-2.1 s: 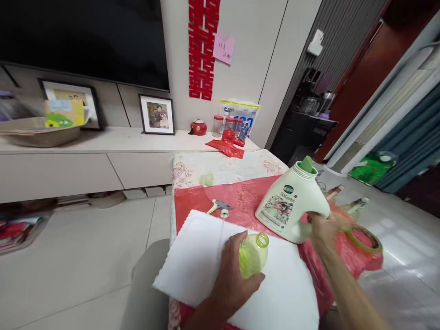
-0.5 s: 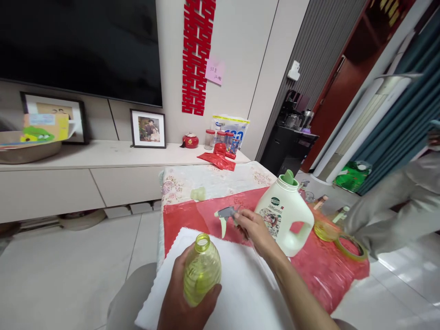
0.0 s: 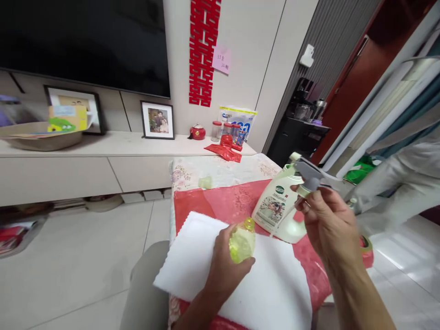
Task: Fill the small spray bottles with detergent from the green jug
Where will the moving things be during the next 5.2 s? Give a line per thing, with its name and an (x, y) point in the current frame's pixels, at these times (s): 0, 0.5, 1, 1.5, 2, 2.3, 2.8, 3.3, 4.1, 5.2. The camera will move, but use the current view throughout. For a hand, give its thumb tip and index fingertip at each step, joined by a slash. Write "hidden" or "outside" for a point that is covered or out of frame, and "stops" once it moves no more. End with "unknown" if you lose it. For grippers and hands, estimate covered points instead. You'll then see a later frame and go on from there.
grey and green trigger spray head: (307, 173) (308, 177) (260, 208) (255, 218) (256, 216) (258, 216) (258, 220) (263, 220) (261, 221) (262, 223)
left hand: (244, 258)/(235, 227) (245, 261)/(237, 229) (244, 262)/(238, 230) (243, 262)/(237, 230) (245, 263)/(239, 231) (247, 263)/(240, 231) (248, 265)/(240, 232) (249, 263)/(240, 232) (248, 263)/(238, 232) (249, 267)/(238, 232)
right hand: (309, 189)/(306, 188) (304, 196)/(309, 187) (261, 222)/(258, 209) (252, 230)/(251, 216) (255, 230)/(254, 219) (257, 230)/(257, 218) (253, 233)/(253, 228) (252, 236)/(258, 227) (258, 235)/(256, 228) (271, 248)/(261, 225)

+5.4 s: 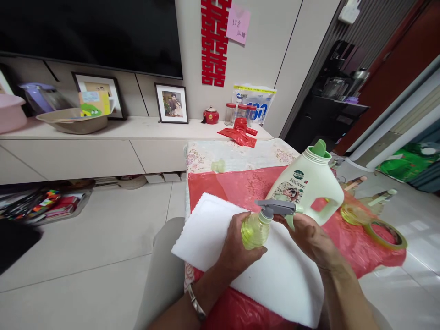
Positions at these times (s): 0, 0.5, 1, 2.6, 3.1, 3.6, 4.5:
small yellow spray bottle: (254, 231) (255, 232) (255, 231) hidden hidden (254, 233) (258, 240)
grey and green trigger spray head: (278, 209) (279, 210) (274, 215) (263, 205) (269, 207) (276, 209) (275, 211)
right hand: (306, 227)/(279, 216) (271, 218)/(262, 203) (266, 225)/(260, 208) (266, 220)/(262, 209) unknown

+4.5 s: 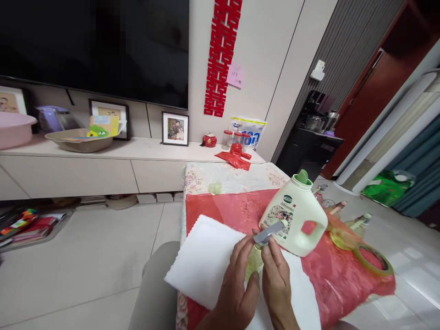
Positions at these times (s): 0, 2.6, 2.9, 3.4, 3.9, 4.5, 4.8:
grey and green trigger spray head: (269, 233) (266, 243) (261, 242) (259, 242) stops
left hand: (251, 271)/(254, 241) (249, 241)/(254, 234) (255, 250)/(254, 237) (252, 248)/(253, 235) (252, 255)/(251, 237) stops
right hand: (262, 244)/(257, 233) (261, 250)/(260, 238) (259, 249)/(257, 238) (259, 247)/(256, 240) (254, 249)/(257, 242) (252, 249)/(258, 243) (258, 248)/(257, 247)

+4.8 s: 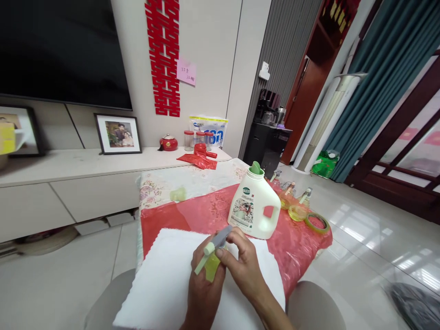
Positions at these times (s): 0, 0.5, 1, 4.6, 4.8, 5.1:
small yellow spray bottle: (212, 265) (212, 265) (216, 260) (302, 225) stops
grey and green trigger spray head: (218, 241) (213, 239) (228, 229) (315, 206) stops
translucent green jug cap: (178, 194) (178, 194) (178, 194) (194, 174) (225, 156) (253, 158)
left hand: (219, 259)/(217, 242) (215, 259)/(212, 248) (220, 261)/(205, 239) (194, 177)/(194, 170) (222, 158)/(224, 148) (253, 157)/(258, 146)
right hand: (218, 250)/(218, 249) (214, 251)/(214, 243) (224, 238)/(227, 233) unknown

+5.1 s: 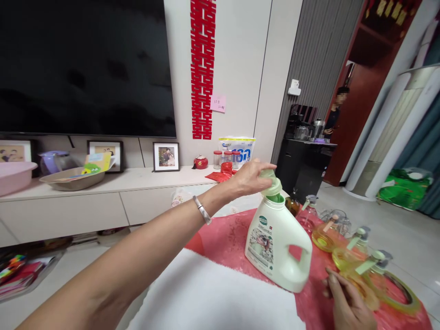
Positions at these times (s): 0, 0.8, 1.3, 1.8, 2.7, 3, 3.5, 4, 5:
translucent green jug cap: (269, 182) (280, 191) (277, 191) stops
left hand: (269, 182)/(277, 168) (279, 195)/(290, 181) (273, 204)/(266, 173) (213, 302)/(216, 276) outside/(208, 295) outside/(201, 287) outside/(206, 288) (190, 329)/(205, 285) (191, 326)/(211, 284)
right hand: (330, 276)/(329, 276) (330, 276)/(328, 274) (327, 278)/(324, 274) (330, 289)/(326, 285) outside/(233, 298) outside/(252, 290) outside/(250, 288) outside/(249, 285) outside/(252, 282)

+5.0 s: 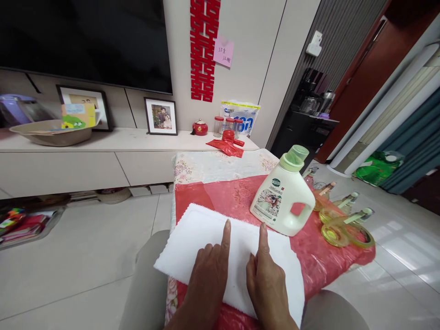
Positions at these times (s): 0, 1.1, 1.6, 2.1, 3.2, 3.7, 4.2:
left hand: (212, 256)/(230, 229) (215, 256)/(229, 228) (213, 254)/(229, 227) (233, 250)/(234, 236) (211, 223)/(216, 228) (208, 258)/(215, 261) (203, 222)/(210, 217)

